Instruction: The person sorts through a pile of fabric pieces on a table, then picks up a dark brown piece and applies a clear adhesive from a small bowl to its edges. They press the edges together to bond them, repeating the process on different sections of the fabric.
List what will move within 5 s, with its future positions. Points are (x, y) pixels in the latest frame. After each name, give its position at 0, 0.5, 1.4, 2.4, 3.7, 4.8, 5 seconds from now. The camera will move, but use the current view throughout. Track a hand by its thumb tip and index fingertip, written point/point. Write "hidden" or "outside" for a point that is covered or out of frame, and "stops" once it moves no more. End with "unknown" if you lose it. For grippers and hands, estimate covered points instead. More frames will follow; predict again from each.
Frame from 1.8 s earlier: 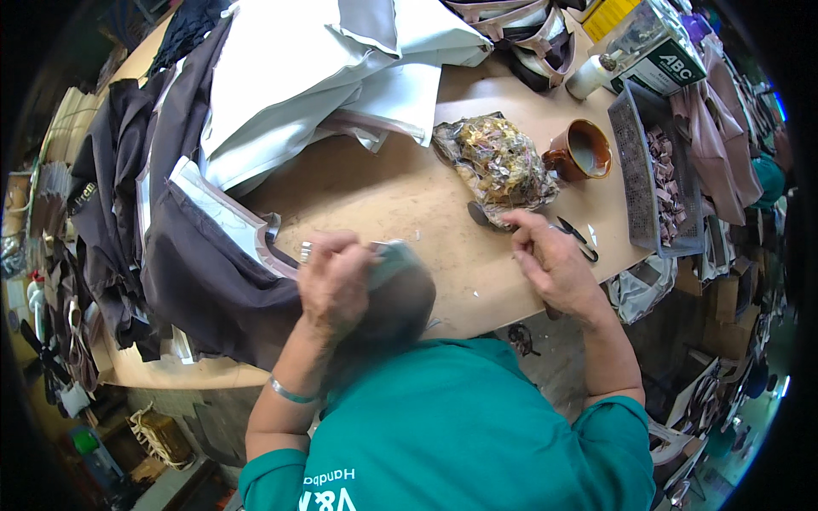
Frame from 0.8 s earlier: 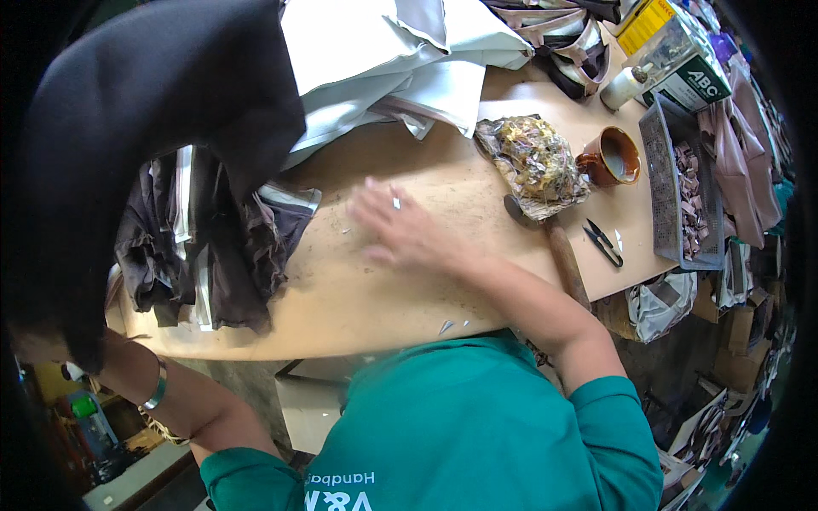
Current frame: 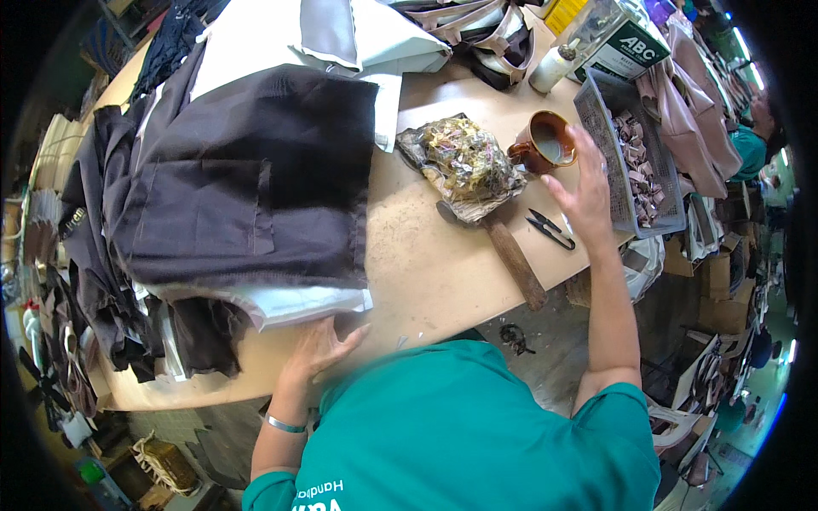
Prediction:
dark brown bag lining with white trim and pocket: (249, 198) (228, 220) (231, 229) (238, 239) (242, 223) (245, 226) (237, 224)
brown ceramic glue mug: (546, 142) (523, 189) (426, 239) stops
left hand: (355, 322)/(344, 301) (303, 302)/(315, 294) (290, 319)/(299, 310) (296, 306)/(316, 296) (299, 298)/(314, 289) (295, 298)/(306, 287) (283, 300)/(294, 285)
right hand: (548, 178)/(565, 130) (517, 224)/(541, 139) (453, 283)/(447, 240) (372, 384)/(355, 317) (376, 348)/(376, 286) (402, 368)/(376, 302) (396, 368)/(368, 297)

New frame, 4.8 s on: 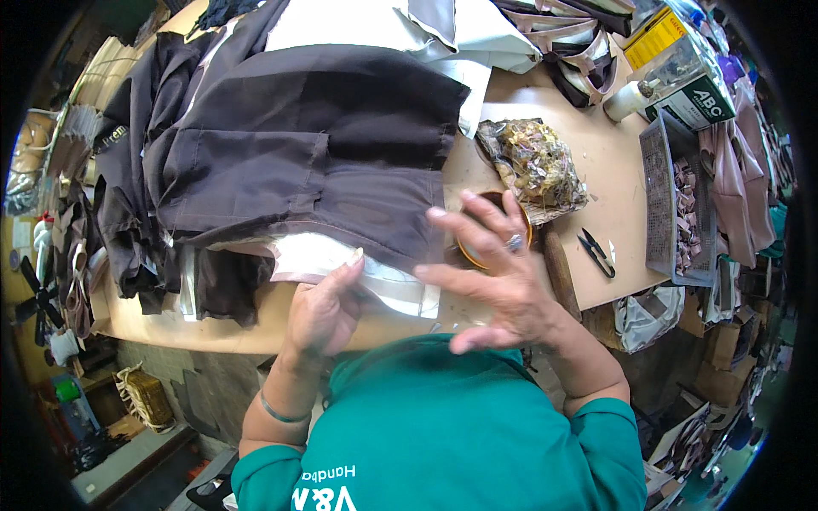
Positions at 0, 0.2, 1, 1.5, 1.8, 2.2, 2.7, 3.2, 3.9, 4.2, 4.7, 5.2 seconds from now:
dark brown bag lining with white trim and pocket: (313, 172) (303, 169) (290, 151) (312, 250) (275, 222) (278, 213) (286, 208) (280, 204) (306, 219) (303, 218) (306, 219) (310, 222)
left hand: (348, 259)/(363, 250) (334, 258)/(348, 245) (305, 289)/(287, 259) (203, 306)/(205, 268) (364, 252)/(367, 226) (401, 244)/(423, 218) (396, 258)/(426, 226) (395, 267)/(422, 228) (383, 272)/(410, 235) (391, 273)/(420, 238) (400, 278)/(430, 241) (400, 283)/(427, 245)
right hand: (450, 351)/(437, 280) (442, 351)/(428, 273) (397, 283)/(423, 147) (500, 277)/(498, 232) (512, 283)/(520, 244) (456, 314)/(446, 219) (415, 310)/(417, 219) (412, 293)/(423, 195) (491, 280)/(503, 237) (502, 294)/(518, 257) (444, 306)/(445, 234) (438, 312)/(435, 231)

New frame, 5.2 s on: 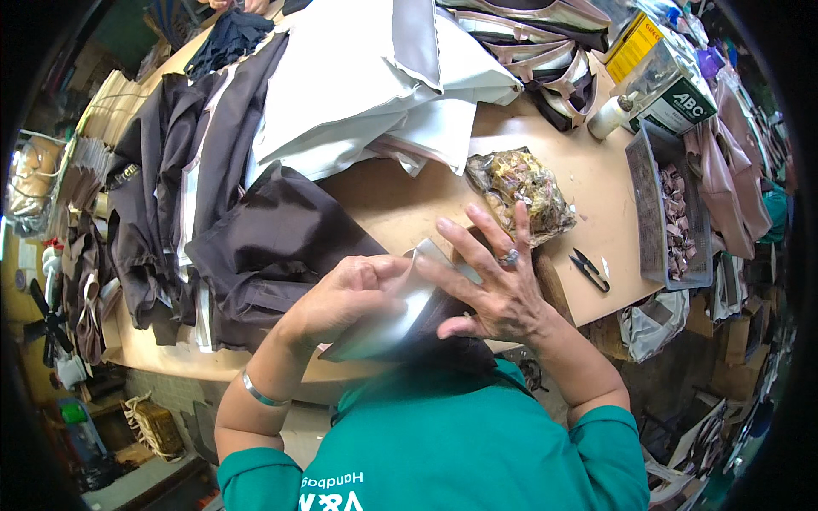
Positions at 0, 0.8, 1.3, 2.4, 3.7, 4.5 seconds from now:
dark brown bag lining with white trim and pocket: (317, 262) (304, 263) (210, 170) (314, 215) (316, 220) (315, 212)
left hand: (400, 313)/(423, 278) (407, 337)/(412, 235) (127, 240)/(146, 178) (324, 302)/(318, 280) (316, 302)/(345, 279) (377, 299)/(386, 291)
right hand: (435, 337)/(429, 265) (460, 271)/(477, 174) (452, 190)/(585, 13) (509, 297)/(512, 260) (438, 322)/(428, 303) (572, 282)/(596, 233)

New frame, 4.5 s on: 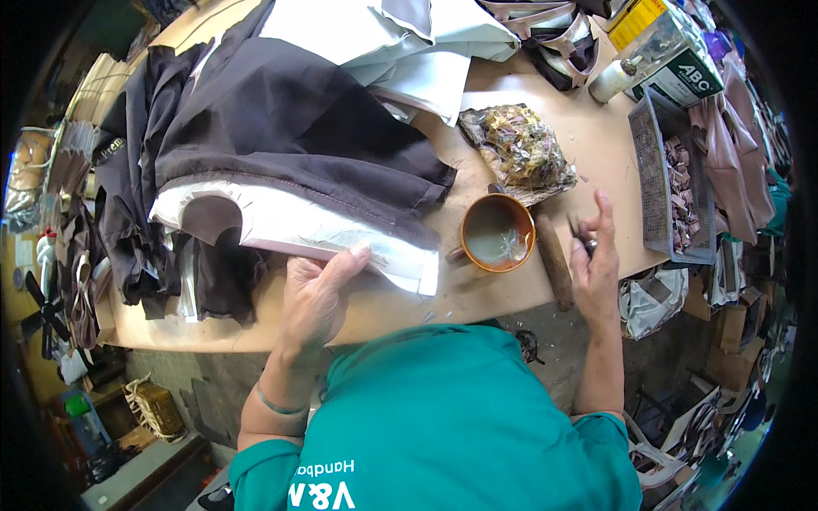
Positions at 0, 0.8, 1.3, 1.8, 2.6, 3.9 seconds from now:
dark brown bag lining with white trim and pocket: (294, 160) (295, 161) (296, 157) (300, 161) (296, 157) (308, 172)
black thread snips: (583, 238) (459, 284) (505, 271) (537, 252) (580, 225) (580, 225)
left hand: (360, 253)/(370, 244) (371, 251)/(374, 227) (361, 243)/(365, 223) (354, 258)/(367, 243) (336, 242)/(370, 224) (276, 254)/(305, 228)
right hand: (575, 245)/(600, 192) (449, 302)/(471, 188) (497, 280)/(521, 195) (538, 250)/(547, 196) (414, 328)/(410, 256) (491, 276)/(509, 229)

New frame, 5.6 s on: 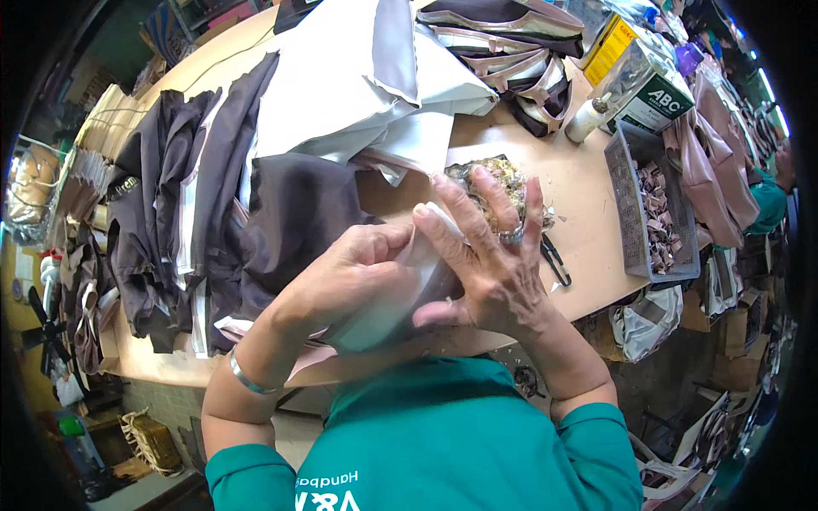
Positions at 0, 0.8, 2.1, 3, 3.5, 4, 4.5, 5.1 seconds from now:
dark brown bag lining with white trim and pocket: (320, 249) (346, 259) (330, 265) (297, 268) (295, 265) (93, 317) (138, 322) (110, 320)
dark brown bag lining with white and pink trim: (217, 160) (217, 160) (217, 160) (217, 160) (217, 160) (217, 160) (217, 160) (183, 177)
left hand: (425, 284)/(442, 259) (390, 293)/(409, 267) (411, 301)/(437, 274) (409, 291)/(418, 250) (311, 322)/(297, 310) (65, 339)/(63, 332) (165, 301)/(169, 300) (147, 228)/(143, 232)
right hand: (411, 321)/(428, 219) (491, 320)/(489, 284) (437, 343)/(435, 268) (463, 279)/(475, 182) (397, 123)/(431, 38) (243, 225)/(240, 187) (238, 277)/(223, 243) (238, 248)/(205, 227)

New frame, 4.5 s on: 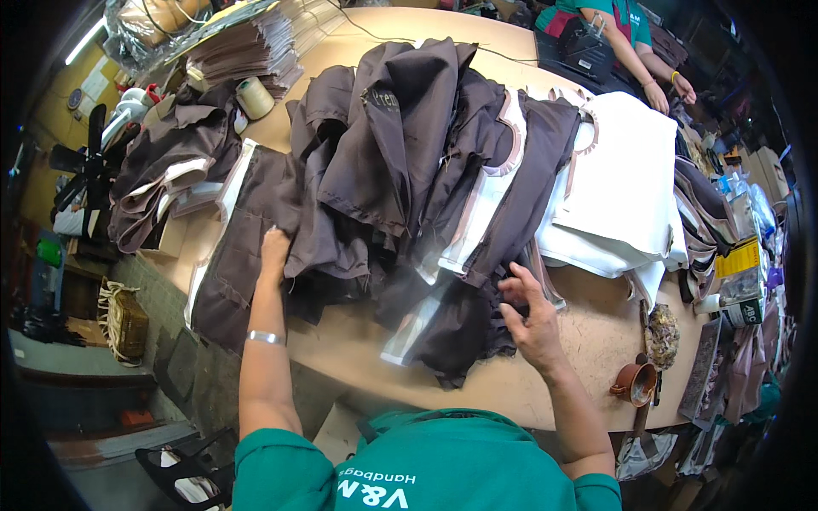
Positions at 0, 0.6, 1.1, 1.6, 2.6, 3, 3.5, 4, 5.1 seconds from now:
dark brown bag lining with white and pink trim: (505, 185) (525, 181) (521, 185) (519, 186) (547, 195) (574, 206) (544, 239) (525, 234) hidden
pile of dark brown fabric linings: (383, 166) (393, 159) (399, 165) (389, 168) (401, 177) (405, 186) (402, 170) (402, 170) hidden
left hand: (281, 234)/(282, 235) (332, 152)/(313, 150) (342, 164)/(342, 153) (274, 205)/(265, 184) (333, 220)/(334, 208) (346, 190)/(357, 181) (494, 275)/(495, 254) (515, 289)/(531, 267) (594, 312)/(593, 305)
right hand: (505, 307)/(513, 268) (497, 271)/(485, 232) (503, 290)/(498, 247) (502, 295)/(495, 254) (560, 290)/(585, 256) (610, 283)/(632, 241) (557, 328)/(590, 288) (588, 390)/(614, 363) (574, 280)/(568, 269)

